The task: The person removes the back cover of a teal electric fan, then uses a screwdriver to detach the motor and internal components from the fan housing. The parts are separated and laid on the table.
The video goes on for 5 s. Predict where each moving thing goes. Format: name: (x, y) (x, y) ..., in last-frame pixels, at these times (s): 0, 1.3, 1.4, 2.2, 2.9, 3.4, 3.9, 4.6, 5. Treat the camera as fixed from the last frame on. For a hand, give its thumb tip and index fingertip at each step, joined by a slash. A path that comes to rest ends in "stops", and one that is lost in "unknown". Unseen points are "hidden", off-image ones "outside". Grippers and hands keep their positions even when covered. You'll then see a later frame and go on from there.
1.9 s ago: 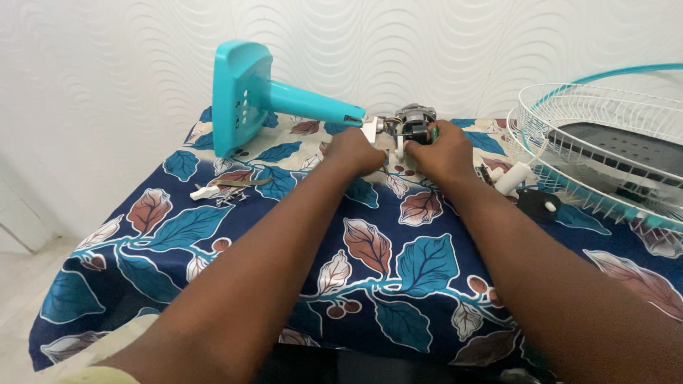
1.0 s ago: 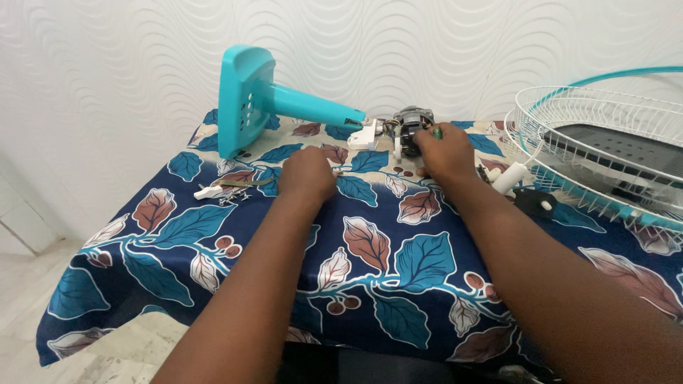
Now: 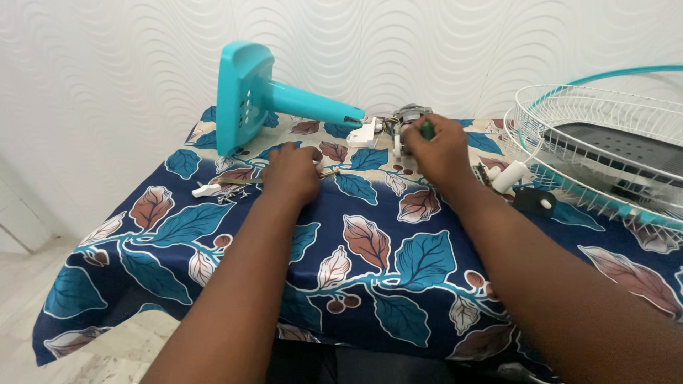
green screwdriver: (427, 130) (395, 176) (392, 181) stops
small metal bolt: (329, 172) (351, 133) (357, 139) (370, 140) (370, 140) (369, 143) (368, 144) (373, 142) (374, 140)
left hand: (317, 171)/(319, 159) (343, 134)/(346, 127) (345, 137)/(347, 127) (360, 137)/(363, 135) (359, 133)/(364, 135) (363, 145)/(364, 136) (362, 143)/(364, 134) (363, 142)/(362, 137) (368, 139)/(367, 143)
right hand: (405, 130)/(409, 140) (363, 170)/(368, 163) (367, 150)/(375, 145) (376, 144)/(381, 137) (378, 137)/(382, 145) (377, 142)/(378, 140) (373, 141)/(379, 154) (378, 136)/(382, 147) (380, 133)/(382, 145)

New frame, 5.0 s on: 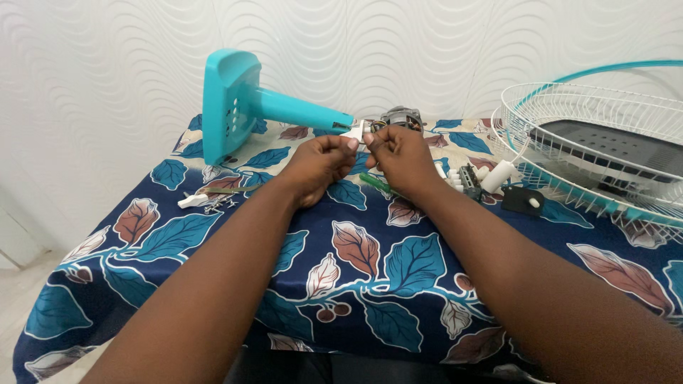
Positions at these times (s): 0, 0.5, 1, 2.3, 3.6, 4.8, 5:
fan motor with white bracket: (401, 118) (401, 118) (401, 118) (401, 118) (401, 118) (396, 131) (395, 131)
green screwdriver: (379, 183) (379, 183) (379, 183) (379, 183) (417, 135) (432, 130) (429, 131)
left hand: (354, 143)/(354, 147) (357, 150)/(354, 147) (358, 143)/(359, 151) (347, 151)/(342, 148) (386, 154)/(376, 156) (376, 147)/(368, 144) (329, 116)/(325, 124)
right hand: (365, 137)/(369, 148) (366, 137)/(368, 149) (365, 139)/(367, 153) (408, 130)/(420, 132) (396, 136)/(408, 152) (404, 124)/(405, 136) (402, 123)/(406, 139)

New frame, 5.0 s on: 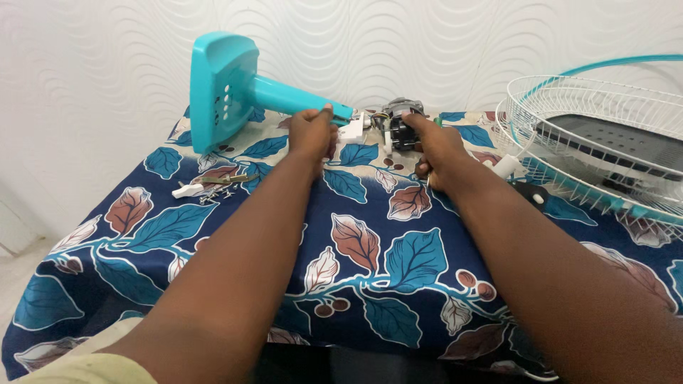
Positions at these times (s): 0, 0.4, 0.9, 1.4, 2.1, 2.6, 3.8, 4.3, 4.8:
teal fan base with neck: (243, 92) (245, 92) (227, 87) (221, 87) (217, 85) (215, 86) (210, 86) stops
fan motor with white bracket: (402, 122) (403, 122) (401, 118) (404, 109) (400, 97) (383, 114) (403, 109) stops
green screwdriver: (437, 123) (435, 124) (423, 173) (422, 171) (444, 115) (420, 123) (436, 116) stops
left hand: (330, 106)/(326, 114) (323, 97)/(332, 113) (326, 96)/(330, 109) (328, 93)/(334, 108) (324, 91)/(329, 99) (298, 79)/(327, 95) (297, 81)/(318, 94) (300, 85)/(319, 96) (297, 87)/(320, 98)
right hand: (407, 114)/(411, 131) (405, 114)/(403, 131) (421, 113)/(413, 119) (420, 109)/(426, 122) (414, 114)/(424, 102) (395, 143)/(411, 112) (393, 124)/(428, 107) (392, 129)/(427, 106) (395, 132)/(423, 109)

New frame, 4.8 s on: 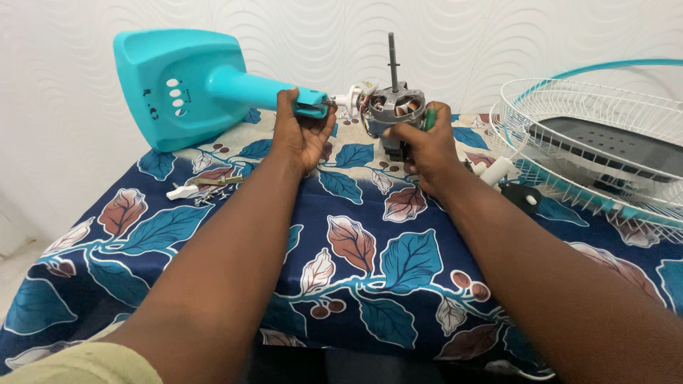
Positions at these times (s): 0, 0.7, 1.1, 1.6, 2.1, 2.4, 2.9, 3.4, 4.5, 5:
teal fan base with neck: (200, 87) (201, 87) (200, 85) (203, 87) (204, 86) (205, 86) (209, 87) (215, 90) stops
fan motor with white bracket: (395, 113) (410, 106) (405, 110) (402, 118) (398, 120) (401, 116) (391, 114) (383, 118) (361, 138) (360, 138)
left hand: (292, 87)/(315, 98) (291, 85)/(321, 102) (290, 83)/(319, 101) (300, 88)/(323, 106) (304, 89)/(325, 105) (303, 91)/(315, 109) (325, 108)/(305, 120) (311, 78)/(316, 91) (291, 97)/(311, 120) (288, 99)/(309, 120)
right hand: (391, 133)/(419, 110) (409, 107)/(421, 112) (404, 105)/(405, 121) (395, 114)/(417, 120) (393, 111)/(414, 125) (394, 115)/(420, 119) (384, 137)/(421, 116) (375, 147)/(401, 105) (393, 141)/(397, 130) (390, 141)/(400, 131)

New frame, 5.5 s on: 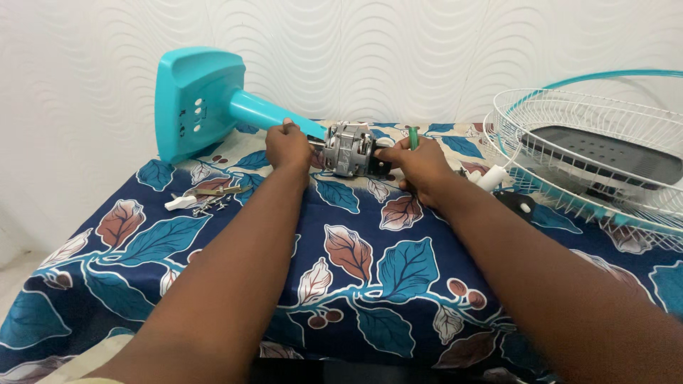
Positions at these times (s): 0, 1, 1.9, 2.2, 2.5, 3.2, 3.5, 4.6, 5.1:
fan motor with white bracket: (353, 150) (354, 148) (381, 154) (375, 154) (365, 149) (361, 152) (362, 152) stops
green screwdriver: (413, 139) (420, 138) (452, 157) (479, 155) (476, 162) hidden hidden (412, 146) (410, 142)
left hand: (288, 118)/(297, 131) (332, 116)/(327, 130) (390, 171)/(387, 142) (377, 168)/(381, 141) (371, 160)/(360, 125) (371, 172)/(353, 125) (372, 172)/(354, 126) (359, 131)/(339, 137) (365, 137)/(344, 132)
right hand: (379, 153)/(394, 155) (381, 149)/(393, 149) (430, 162)/(420, 153) (456, 161)/(458, 146) (453, 169)/(456, 154) (393, 151)/(397, 162) (398, 151)/(403, 153) (378, 163)/(398, 136) (374, 174)/(399, 143)

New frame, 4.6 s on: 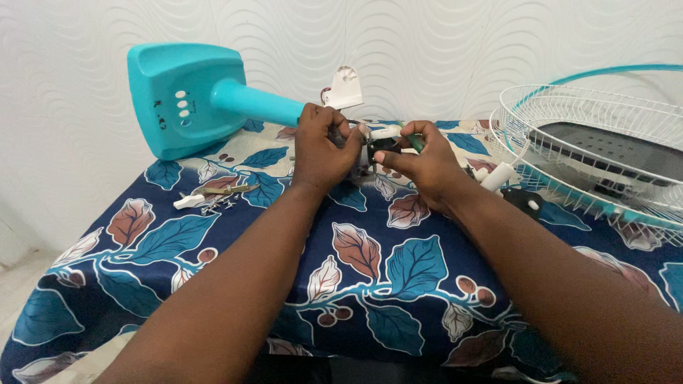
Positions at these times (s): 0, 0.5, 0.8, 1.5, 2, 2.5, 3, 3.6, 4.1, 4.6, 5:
green screwdriver: (416, 142) (414, 138) (411, 137) (416, 139) (412, 139) (411, 140) (413, 139) (430, 133) (414, 145) (366, 189) (371, 182)
flat metal link strip: (231, 190) (231, 190) (231, 190) (231, 190) (231, 190) (234, 191) (235, 189) (236, 197) (320, 191) (330, 195) (328, 192)
left hand: (363, 128)/(343, 133) (368, 134)/(347, 129) (367, 134)/(339, 120) (353, 132)/(338, 122) (309, 176)/(305, 171) (195, 189)/(198, 179) (202, 188)/(193, 192) (211, 154)/(207, 168) (291, 183)/(290, 184) (304, 194)/(301, 192) (296, 187)/(294, 189)
right hand: (382, 160)/(401, 133) (377, 170)/(402, 139) (373, 170)/(403, 136) (378, 156)/(403, 135) (376, 154)/(400, 135) (385, 139)/(398, 137) (388, 137)/(399, 138) (408, 124)/(421, 127) (395, 138)/(411, 156) (355, 202)/(358, 183) (356, 195)/(364, 183)

